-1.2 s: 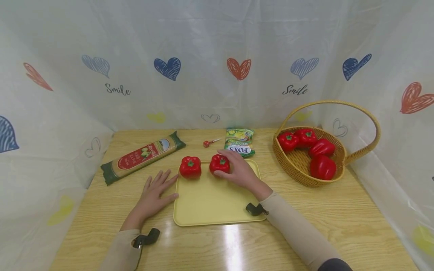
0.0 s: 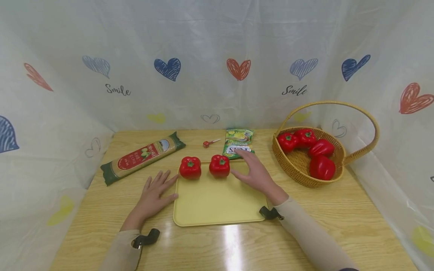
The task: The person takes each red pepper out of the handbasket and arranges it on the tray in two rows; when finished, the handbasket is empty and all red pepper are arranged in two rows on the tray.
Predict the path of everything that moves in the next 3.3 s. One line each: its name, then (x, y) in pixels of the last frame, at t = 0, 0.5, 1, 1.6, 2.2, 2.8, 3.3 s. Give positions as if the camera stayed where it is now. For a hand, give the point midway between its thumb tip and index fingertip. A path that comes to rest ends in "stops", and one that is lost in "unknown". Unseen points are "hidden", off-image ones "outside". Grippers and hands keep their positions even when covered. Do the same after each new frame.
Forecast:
right hand: (231, 161) (239, 162) (249, 161) (267, 154) (282, 145) (284, 139) (285, 137)

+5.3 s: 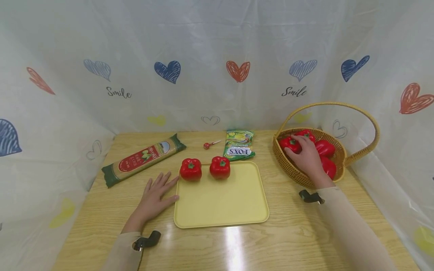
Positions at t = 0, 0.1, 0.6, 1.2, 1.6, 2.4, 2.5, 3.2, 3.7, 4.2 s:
red bell pepper: (290, 145) (291, 145) (294, 147) (296, 147) (296, 148) (284, 155) (281, 157) (275, 161) (268, 164) (259, 165)
right hand: (288, 143) (289, 143) (292, 144) (295, 144) (294, 145) (282, 153) (280, 155) (273, 160) (265, 163) (257, 164)

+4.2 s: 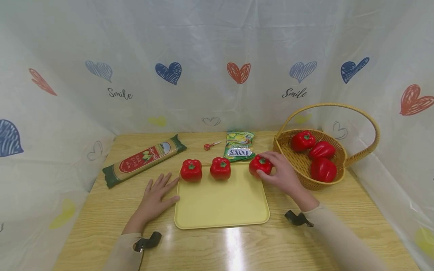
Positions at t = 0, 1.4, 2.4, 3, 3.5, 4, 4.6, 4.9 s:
red bell pepper: (260, 166) (248, 168) stops
right hand: (257, 165) (244, 166) (243, 167) (247, 165) (255, 163) (270, 158) (287, 146) (293, 140)

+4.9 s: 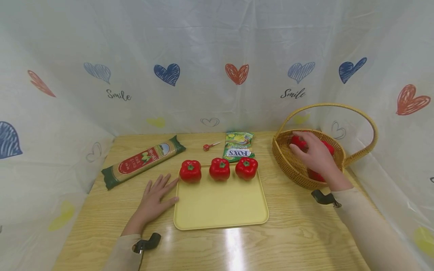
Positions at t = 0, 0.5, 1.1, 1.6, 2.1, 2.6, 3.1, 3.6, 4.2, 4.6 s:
right hand: (292, 140) (300, 131) (301, 131) (300, 134) (299, 136) stops

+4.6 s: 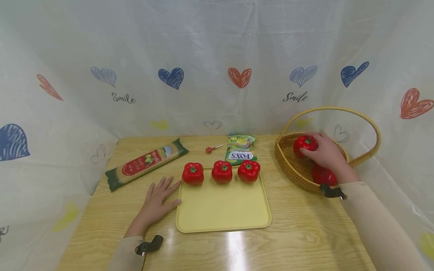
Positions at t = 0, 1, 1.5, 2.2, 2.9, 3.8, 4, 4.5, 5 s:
red bell pepper: (305, 146) (302, 152) (298, 156) (293, 163) (282, 173) (267, 186) (263, 188) (253, 192) (240, 195)
right hand: (302, 142) (299, 149) (294, 153) (289, 161) (278, 172) (262, 188) (258, 190) (247, 195) (234, 197)

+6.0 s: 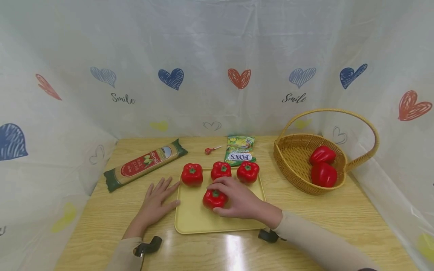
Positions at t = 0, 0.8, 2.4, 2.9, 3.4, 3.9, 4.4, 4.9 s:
red bell pepper: (215, 199) (200, 199) (192, 198) stops
right hand: (208, 202) (193, 201) (185, 200) (185, 201) (188, 200) (196, 197) (208, 193) (221, 189)

